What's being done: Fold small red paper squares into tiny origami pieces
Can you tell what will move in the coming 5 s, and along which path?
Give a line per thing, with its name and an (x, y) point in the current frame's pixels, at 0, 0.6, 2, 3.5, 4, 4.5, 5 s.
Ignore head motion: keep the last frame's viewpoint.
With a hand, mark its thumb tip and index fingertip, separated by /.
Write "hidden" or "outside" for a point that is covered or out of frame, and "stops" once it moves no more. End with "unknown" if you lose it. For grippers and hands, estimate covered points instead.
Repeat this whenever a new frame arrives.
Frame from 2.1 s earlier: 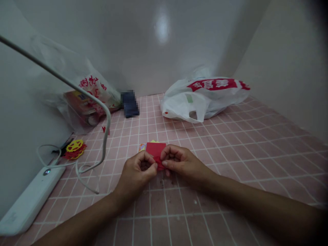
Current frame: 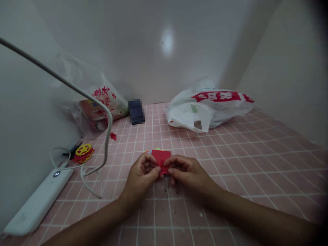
left hand: (163, 167)/(155, 165) (163, 167)/(155, 165) (167, 171)/(162, 163) (164, 165)/(161, 174) stops
right hand: (166, 172)/(165, 167) (166, 173)/(166, 169) (167, 170)/(168, 167) (166, 166)/(172, 172) (163, 171)/(164, 173) (163, 171)/(168, 173) (163, 173)/(164, 175)

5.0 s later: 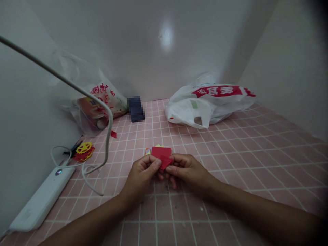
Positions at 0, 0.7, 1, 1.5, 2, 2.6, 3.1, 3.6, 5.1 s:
left hand: (163, 160)/(161, 170) (163, 160)/(162, 169) (163, 161)/(162, 169) (164, 161)/(161, 170) (164, 162)/(162, 170) (166, 166)/(162, 169) (164, 165)/(162, 167) (162, 162)/(158, 156) (163, 166)/(159, 166)
right hand: (163, 169)/(164, 171) (163, 169)/(164, 172) (163, 169)/(164, 172) (164, 170)/(166, 172) (165, 171)/(167, 172) (166, 165)/(169, 169) (166, 163)/(172, 168) (166, 161)/(173, 166) (166, 166)/(173, 170)

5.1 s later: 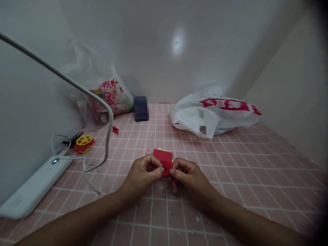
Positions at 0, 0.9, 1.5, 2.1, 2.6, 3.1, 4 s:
left hand: (165, 169)/(161, 169) (164, 162)/(159, 155) (166, 166)/(161, 160) (165, 166)/(158, 162) (166, 166)/(162, 163) (165, 166)/(161, 168) (165, 165)/(159, 164)
right hand: (168, 170)/(174, 175) (167, 167)/(174, 173) (167, 169)/(172, 173) (166, 170)/(171, 175) (167, 168)/(172, 174) (166, 170)/(169, 175) (164, 173)/(165, 177)

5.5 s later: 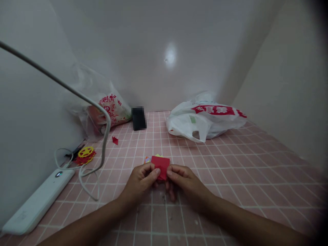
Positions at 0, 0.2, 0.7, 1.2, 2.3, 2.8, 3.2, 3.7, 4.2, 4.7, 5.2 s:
left hand: (162, 170)/(158, 180) (166, 174)/(160, 184) (166, 174)/(161, 179) (164, 173)/(162, 178) (162, 173)/(160, 176) (161, 173)/(160, 176) (160, 174)/(160, 176) (160, 174)/(162, 173) (161, 174)/(161, 172) (161, 175)/(163, 173) (160, 175)/(161, 176)
right hand: (164, 170)/(166, 181) (164, 172)/(168, 179) (164, 172)/(168, 175) (164, 173)/(169, 175) (163, 176)/(168, 178) (164, 176)/(167, 173) (164, 176)/(166, 175) stops

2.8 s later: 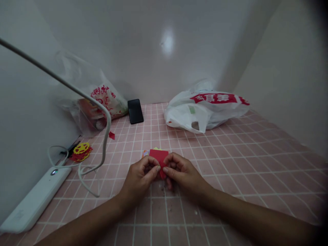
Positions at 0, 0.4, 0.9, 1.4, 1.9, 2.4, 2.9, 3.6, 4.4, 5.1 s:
small folded red paper piece: (161, 172) (162, 170) (162, 170) (162, 169) (163, 169) (162, 169) (162, 170) (162, 171) (161, 165) (163, 167)
left hand: (159, 166)/(159, 169) (158, 167)/(159, 169) (158, 167)/(160, 166) (159, 167)/(159, 165) (159, 168)/(161, 166) (158, 168)/(160, 169) (159, 169)/(161, 170) (161, 169)/(158, 169) (163, 168)/(158, 160) (163, 169)/(162, 166)
right hand: (162, 169)/(165, 166) (163, 169)/(164, 168) (164, 168)/(165, 170) (164, 168)/(165, 170) (166, 169)/(164, 169) (165, 169)/(164, 171) (165, 169)/(166, 172) (167, 171)/(167, 175) (167, 167)/(166, 168) (164, 166)/(167, 161)

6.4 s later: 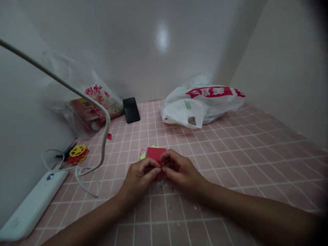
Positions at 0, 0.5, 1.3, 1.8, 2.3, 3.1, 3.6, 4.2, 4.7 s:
small folded red paper piece: (160, 172) (159, 170) (160, 170) (159, 170) (158, 170) (158, 165) (158, 166) (159, 166) (160, 167)
left hand: (159, 168)/(160, 172) (159, 166)/(159, 170) (159, 167)/(159, 168) (158, 167)/(159, 163) (158, 165)/(157, 163) (162, 169)/(156, 158) (160, 168)/(154, 158) (160, 166)/(155, 157) (157, 168)/(158, 164)

